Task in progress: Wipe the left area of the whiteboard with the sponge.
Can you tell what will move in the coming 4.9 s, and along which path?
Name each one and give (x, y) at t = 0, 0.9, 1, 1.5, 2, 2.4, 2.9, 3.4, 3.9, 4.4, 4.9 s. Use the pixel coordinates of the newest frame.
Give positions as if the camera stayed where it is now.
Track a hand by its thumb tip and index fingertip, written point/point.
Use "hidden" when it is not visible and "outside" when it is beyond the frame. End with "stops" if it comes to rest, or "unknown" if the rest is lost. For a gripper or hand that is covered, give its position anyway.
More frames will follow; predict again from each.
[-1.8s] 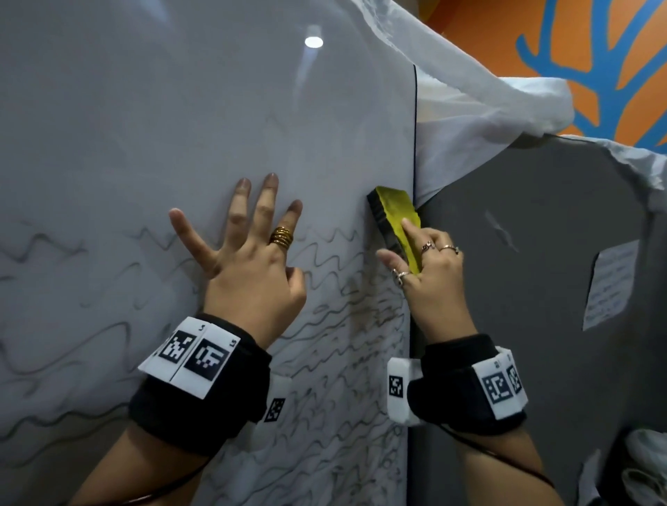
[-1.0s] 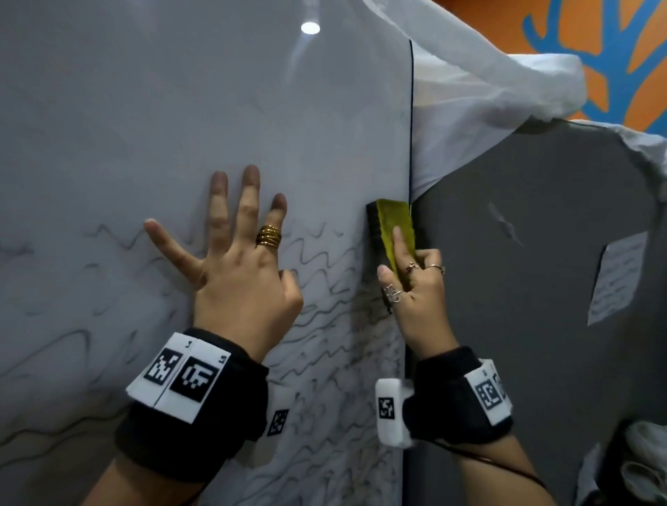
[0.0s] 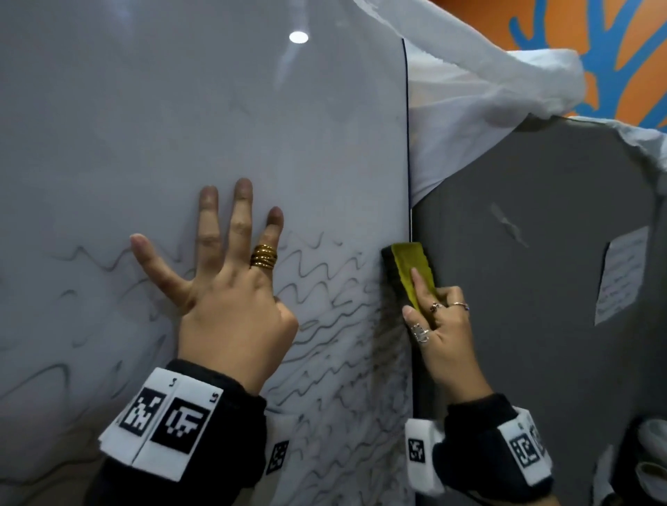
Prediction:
yellow and black sponge: (410, 282) (322, 257) (322, 260) (300, 247) (173, 239) (170, 186) (210, 152) (12, 199) outside outside outside
left hand: (255, 300)/(272, 210) (320, 311)/(322, 263) (338, 310)/(322, 258) (308, 282)/(341, 228) (196, 276)/(225, 195) (195, 218)/(219, 136) (219, 191)/(275, 128) (54, 229)/(43, 138) outside outside outside
right hand: (406, 306)/(419, 265) (372, 285)/(352, 252) (409, 273)/(394, 240) (383, 260)/(393, 223) (376, 254)/(395, 223) (303, 250)/(309, 191) (295, 250)/(311, 193) (290, 256)/(301, 192) (158, 308)/(142, 218) (118, 315)/(136, 234) (53, 334)/(92, 240)

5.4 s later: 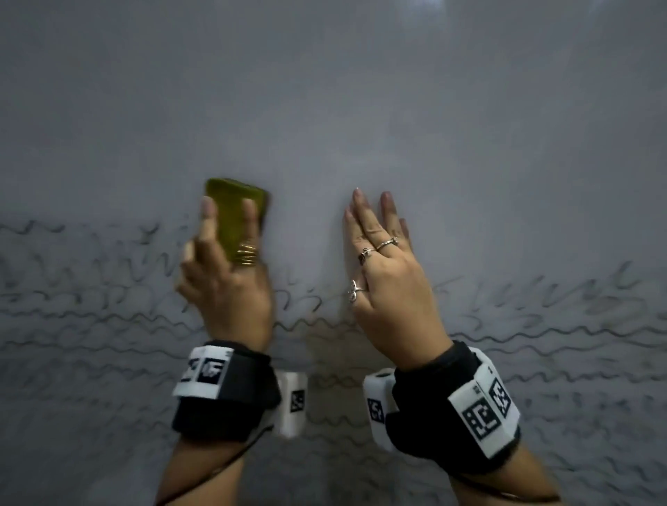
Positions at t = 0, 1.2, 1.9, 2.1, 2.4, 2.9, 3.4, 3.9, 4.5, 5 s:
yellow and black sponge: (229, 232) (32, 243) (8, 245) outside outside outside outside outside outside outside
left hand: (252, 253)/(245, 204) (73, 249)/(49, 212) (41, 265)/(24, 227) outside outside outside outside outside outside outside
right hand: (364, 272)/(352, 206) (145, 269)/(162, 228) (53, 279)/(69, 235) (68, 285)/(74, 245) (60, 282)/(75, 244) (60, 278)/(75, 239) outside outside outside outside

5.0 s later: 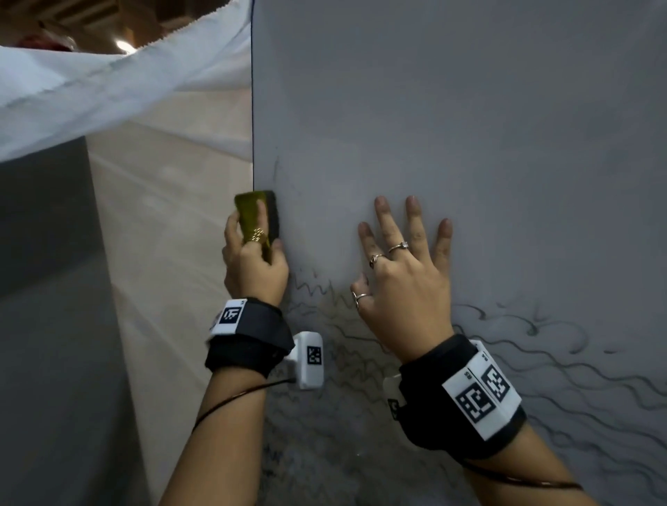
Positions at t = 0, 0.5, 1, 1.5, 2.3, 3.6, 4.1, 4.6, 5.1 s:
yellow and black sponge: (256, 225) (297, 207) (292, 297) (287, 264) (280, 289) (321, 286) (349, 292) (399, 331) (439, 350)
left hand: (277, 241)/(260, 198) (311, 231)/(300, 177) (291, 333)/(289, 279) (230, 285)/(215, 252) (203, 293)/(260, 286) (215, 292)/(266, 288) (298, 289)/(259, 284) (322, 327)/(331, 274) (342, 329)/(336, 274)
right hand: (363, 280)/(369, 231) (362, 280)/(369, 232) (337, 305)/(301, 246) (304, 305)/(273, 262) (284, 307)/(260, 284) (329, 325)/(306, 299) (371, 330)/(341, 307) (414, 371)/(387, 343) (470, 384)/(433, 351)

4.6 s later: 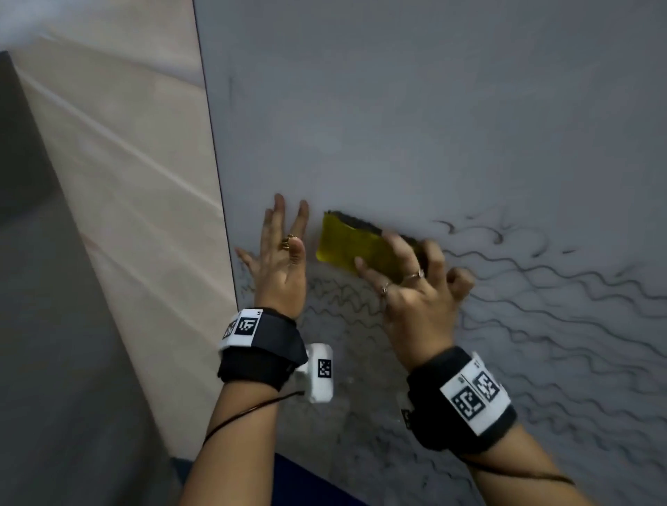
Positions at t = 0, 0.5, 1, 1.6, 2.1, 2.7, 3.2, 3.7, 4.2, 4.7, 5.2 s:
yellow and black sponge: (373, 248) (411, 262) (486, 243) (538, 210) (525, 253) (646, 249) outside outside outside outside outside
left hand: (296, 244)/(304, 198) (315, 244)/(310, 198) (394, 262)/(396, 197) (427, 268)/(402, 206) (433, 253)/(401, 213) (472, 236)/(431, 195) (472, 238)/(435, 197) outside/(651, 216) outside/(638, 225) outside/(638, 223) outside
right hand: (388, 283)/(363, 261) (439, 290)/(405, 264) (521, 277)/(475, 245) (525, 251)/(519, 219) (494, 272)/(515, 260) (599, 271)/(623, 238) (629, 276)/outside outside outside outside outside

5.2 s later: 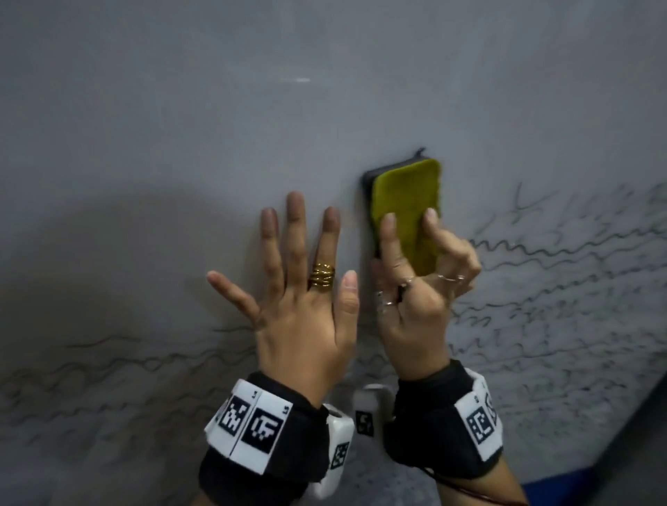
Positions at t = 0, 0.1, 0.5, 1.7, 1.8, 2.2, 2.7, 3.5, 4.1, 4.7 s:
yellow and black sponge: (406, 217) (385, 223) (459, 218) (511, 221) (512, 222) (564, 211) (576, 195) (620, 204) (658, 210) outside
left hand: (347, 268)/(329, 212) (345, 267)/(329, 209) (357, 270)/(328, 206) (537, 250)/(510, 203) (524, 250)/(515, 199) (559, 247)/(584, 196) (552, 238)/(604, 183) (588, 241)/(648, 192) (627, 246)/outside outside
right hand: (387, 253)/(397, 217) (378, 260)/(370, 227) (432, 254)/(449, 214) (604, 285)/(604, 226) (598, 285)/(600, 226) (596, 290)/(592, 226) (603, 283)/(599, 226) outside outside outside

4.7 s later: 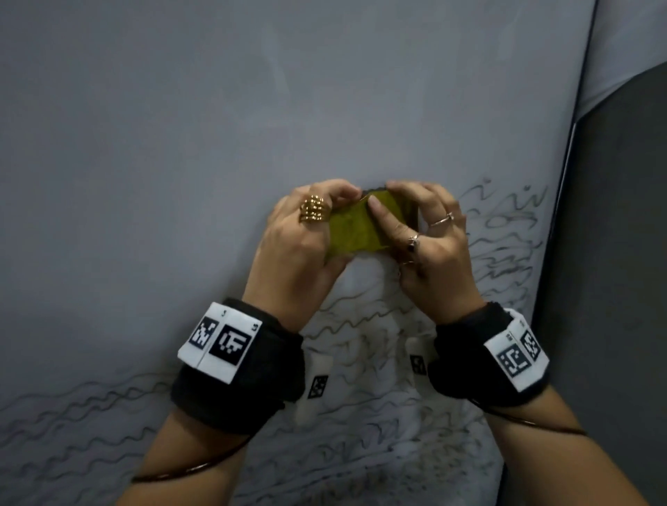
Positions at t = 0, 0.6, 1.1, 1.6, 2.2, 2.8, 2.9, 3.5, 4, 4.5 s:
yellow and black sponge: (367, 222) (396, 228) (448, 227) (537, 215) (523, 209) (511, 258) (522, 243) (555, 233) (540, 318) (497, 314)
left hand: (357, 246)/(353, 190) (359, 239)/(342, 183) (369, 245)/(343, 186) (384, 245)/(351, 186) (394, 249)/(354, 188) (393, 252)/(356, 189) (392, 254)/(356, 191) (402, 276)/(374, 208) (436, 299)/(443, 239) (419, 297)/(427, 243)
right hand: (394, 227)/(378, 191) (384, 275)/(412, 223) (441, 270)/(469, 221) (506, 251)/(549, 208) (491, 248)/(532, 203) (491, 293)/(521, 255) (499, 279)/(530, 243) (528, 274)/(576, 211) (521, 348)/(547, 297) (480, 347)/(497, 293)

